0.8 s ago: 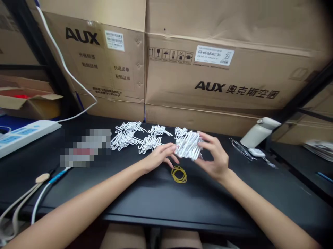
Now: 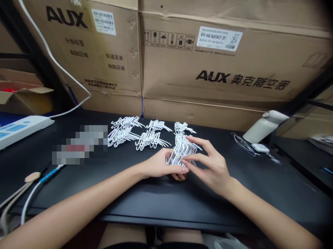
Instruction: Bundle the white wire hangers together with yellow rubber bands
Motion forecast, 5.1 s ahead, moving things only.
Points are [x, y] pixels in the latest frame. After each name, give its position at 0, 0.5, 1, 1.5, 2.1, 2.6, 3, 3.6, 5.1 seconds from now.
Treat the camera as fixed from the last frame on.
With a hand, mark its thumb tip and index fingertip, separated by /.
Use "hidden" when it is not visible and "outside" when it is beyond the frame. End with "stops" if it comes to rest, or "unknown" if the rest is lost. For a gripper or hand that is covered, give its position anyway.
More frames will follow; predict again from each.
left hand: [189, 172]/[186, 166] [187, 168]/[183, 161] [184, 169]/[181, 166] [183, 172]/[185, 166] [181, 167]/[181, 163] [185, 172]/[184, 165] [185, 167]/[184, 160] [181, 158]/[181, 159] [185, 159]/[182, 162]
right hand: [188, 162]/[184, 161] [187, 160]/[184, 159] [191, 166]/[195, 167] [196, 148]/[202, 155] [196, 144]/[197, 151] [195, 143]/[200, 151] [195, 144]/[195, 148] [187, 154]/[187, 151] [186, 161]/[189, 160]

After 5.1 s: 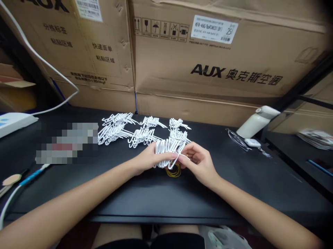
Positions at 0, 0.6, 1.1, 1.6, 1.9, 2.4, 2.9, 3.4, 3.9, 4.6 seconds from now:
bundle of white wire hangers: [169, 151] [167, 151] [168, 155] [169, 157] [168, 155] [147, 132] [151, 137] stops
yellow rubber band: hidden hidden hidden hidden hidden [187, 154] [182, 152] [167, 168] [168, 172] [179, 172]
left hand: [178, 156]/[175, 158] [179, 159]/[177, 158] [178, 159]/[177, 165] [180, 163]/[178, 165] [178, 158]/[175, 161] [155, 128]/[161, 127] [159, 133]/[166, 130] stops
right hand: [179, 158]/[182, 156] [179, 158]/[177, 155] [182, 160]/[178, 160] [183, 163]/[176, 162] [182, 162]/[178, 161] [193, 152]/[191, 152] [183, 157]/[183, 156] [178, 165]/[175, 163] [176, 168]/[177, 168] [175, 168]/[176, 167]

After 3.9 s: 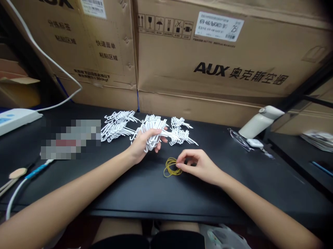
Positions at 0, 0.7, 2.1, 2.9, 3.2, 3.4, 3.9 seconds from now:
bundle of white wire hangers: [153, 136] [154, 136] [97, 163] [106, 158] [104, 158] [104, 158] [110, 155]
yellow rubber band: [170, 170] [180, 170] hidden hidden hidden hidden hidden
left hand: [162, 131]/[168, 129] [163, 132]/[168, 128] [111, 160]/[110, 150] [106, 147]/[106, 143] [89, 143]/[94, 139] [101, 161]/[99, 149] [118, 165]/[117, 147]
right hand: [177, 166]/[178, 166] [177, 166]/[177, 165] [181, 155]/[179, 157] [181, 157]/[178, 158] stops

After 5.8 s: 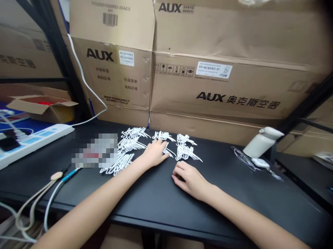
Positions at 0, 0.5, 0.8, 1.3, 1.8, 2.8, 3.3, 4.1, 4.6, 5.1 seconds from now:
small bunch of white wire hangers: hidden hidden hidden [166, 148] [170, 137] [155, 132] [157, 135] [160, 138] [159, 138] [164, 140]
white wire hanger: hidden hidden hidden hidden hidden hidden hidden [168, 150] [172, 146] [178, 130]
left hand: [169, 153]/[167, 144] [167, 153]/[165, 152] [168, 154]/[166, 151] [161, 155]/[164, 152] [166, 156]/[166, 145] [153, 124]/[161, 128] [159, 129]/[164, 132] [161, 130]/[166, 135] [161, 130]/[165, 135] [168, 135]/[170, 136]
right hand: [175, 176]/[176, 180] [182, 169]/[182, 172] [182, 169]/[182, 172] [173, 151]/[169, 152] [175, 137]/[176, 137] [170, 151]/[170, 153] [172, 152]/[172, 153] [177, 150]/[177, 150] [180, 142]/[183, 142] [189, 129]/[195, 128]

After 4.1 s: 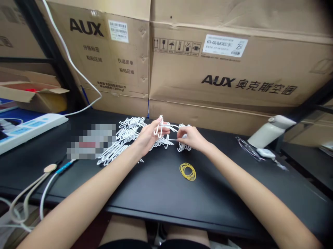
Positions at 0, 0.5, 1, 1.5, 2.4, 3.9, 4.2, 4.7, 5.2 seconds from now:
small bunch of white wire hangers: [160, 127] [159, 127] [165, 129] [167, 130] [167, 129] [172, 137] [171, 138] [170, 140] [161, 129]
white wire hanger: [169, 140] [174, 136] [180, 118] [172, 128] hidden hidden hidden hidden hidden
left hand: [161, 118]/[167, 123] [161, 118]/[166, 124] [169, 124]/[171, 125] [169, 126]/[172, 127] [170, 126]/[171, 126] [176, 138]/[178, 133] [175, 135]/[177, 133] [175, 135]/[176, 135] [163, 120]/[164, 123]
right hand: [178, 140]/[179, 140] [182, 132]/[185, 131] [193, 116]/[200, 115] [184, 125]/[190, 123] [181, 129]/[187, 127] [174, 139]/[175, 141] [175, 139]/[175, 142] [175, 141]/[174, 144] [177, 129]/[174, 128]

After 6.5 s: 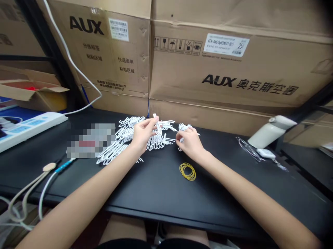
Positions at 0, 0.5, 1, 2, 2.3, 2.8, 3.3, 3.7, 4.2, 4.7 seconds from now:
small bunch of white wire hangers: [158, 127] [160, 128] [170, 137] [166, 132] [167, 133] stops
white wire hanger: hidden hidden hidden hidden hidden hidden hidden [176, 131] [184, 120] [175, 126]
left hand: [159, 117]/[160, 120] [162, 118]/[163, 122] [173, 129]/[176, 133] [167, 122]/[170, 127] [168, 124]/[171, 128] [172, 127]/[175, 130] [171, 125]/[174, 129] stops
right hand: [179, 140]/[178, 142] [181, 136]/[179, 138] [177, 138]/[178, 139] [180, 141]/[176, 140] [181, 142]/[176, 140] [184, 139]/[179, 138] [186, 137]/[182, 135] [190, 126]/[189, 124] [200, 116]/[205, 114] [191, 121]/[195, 119]

